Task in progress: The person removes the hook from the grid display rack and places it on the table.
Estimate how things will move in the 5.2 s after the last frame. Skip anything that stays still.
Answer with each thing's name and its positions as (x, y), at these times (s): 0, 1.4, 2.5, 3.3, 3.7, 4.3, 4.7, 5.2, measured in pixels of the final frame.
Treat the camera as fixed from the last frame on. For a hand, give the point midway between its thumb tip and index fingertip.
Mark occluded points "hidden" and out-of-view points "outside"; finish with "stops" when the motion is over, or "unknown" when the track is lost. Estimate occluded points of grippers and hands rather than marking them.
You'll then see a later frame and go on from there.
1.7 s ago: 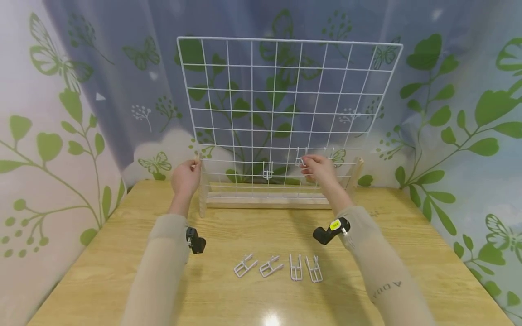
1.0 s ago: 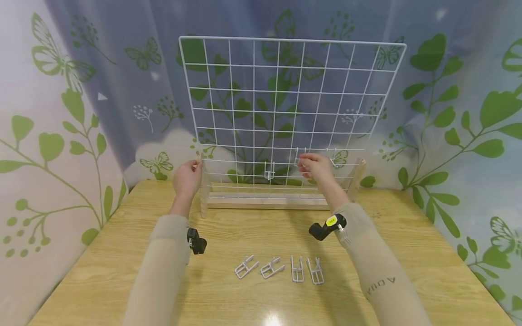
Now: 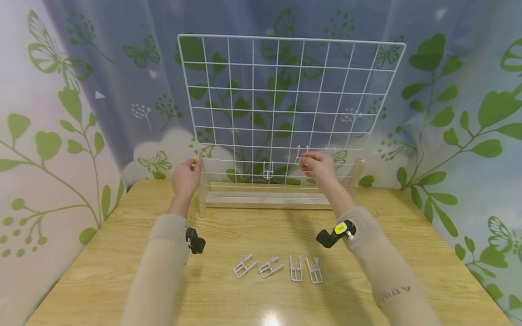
white wire hook: (301, 158) (325, 216) (336, 258) (330, 265) (329, 269) stops
right hand: (300, 157) (323, 214) (334, 252) (328, 254) (328, 249) (344, 212) (346, 193) (348, 172)

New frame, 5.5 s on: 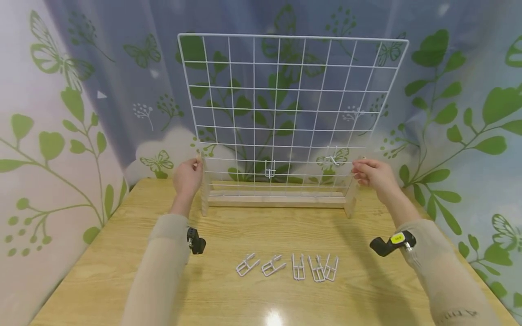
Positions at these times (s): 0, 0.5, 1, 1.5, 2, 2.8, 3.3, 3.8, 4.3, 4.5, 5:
white wire hook: (331, 158) (331, 158) (331, 158) (332, 159) (331, 158) (336, 156) (342, 174) (348, 196) (353, 217) (354, 226) (353, 246)
right hand: (349, 163) (346, 162) (341, 154) (332, 154) (327, 155) (331, 154) (341, 173) (346, 194) (351, 216) (353, 225) (351, 243)

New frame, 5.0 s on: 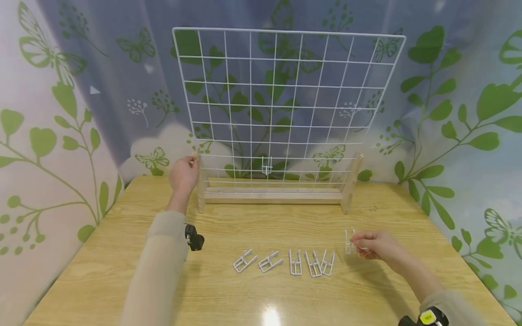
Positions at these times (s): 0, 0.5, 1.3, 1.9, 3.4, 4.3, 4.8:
white wire hook: (350, 242) (348, 256) (349, 259) (348, 264) stops
right hand: (347, 239) (346, 249) (346, 248) (348, 232) (306, 173) (279, 160) (271, 162)

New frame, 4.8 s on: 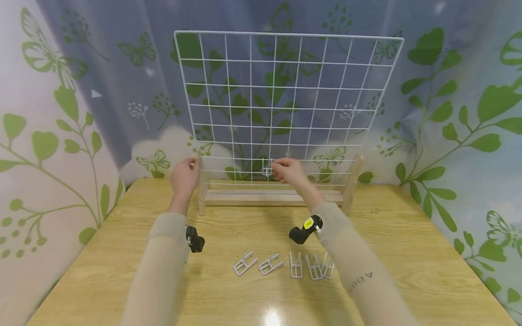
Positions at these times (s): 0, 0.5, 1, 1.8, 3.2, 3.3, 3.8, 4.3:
white wire hook: (268, 168) (267, 169) (265, 169) (267, 168) (310, 186) (314, 189) (332, 203) (355, 217)
right hand: (271, 164) (268, 164) (264, 166) (264, 166) (307, 187) (311, 188) (328, 201) (350, 214)

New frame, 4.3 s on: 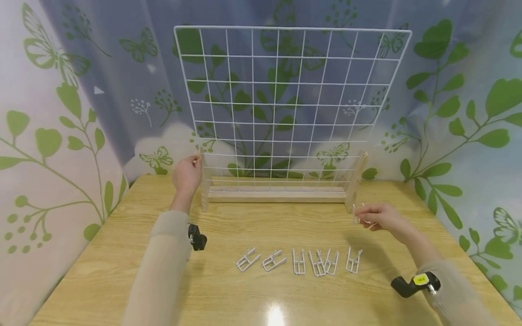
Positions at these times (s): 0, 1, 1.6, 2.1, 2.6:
white wire hook: (358, 215) (374, 249) (371, 254) (369, 262) (369, 262)
right hand: (353, 212) (368, 243) (366, 245) (367, 243) (370, 227)

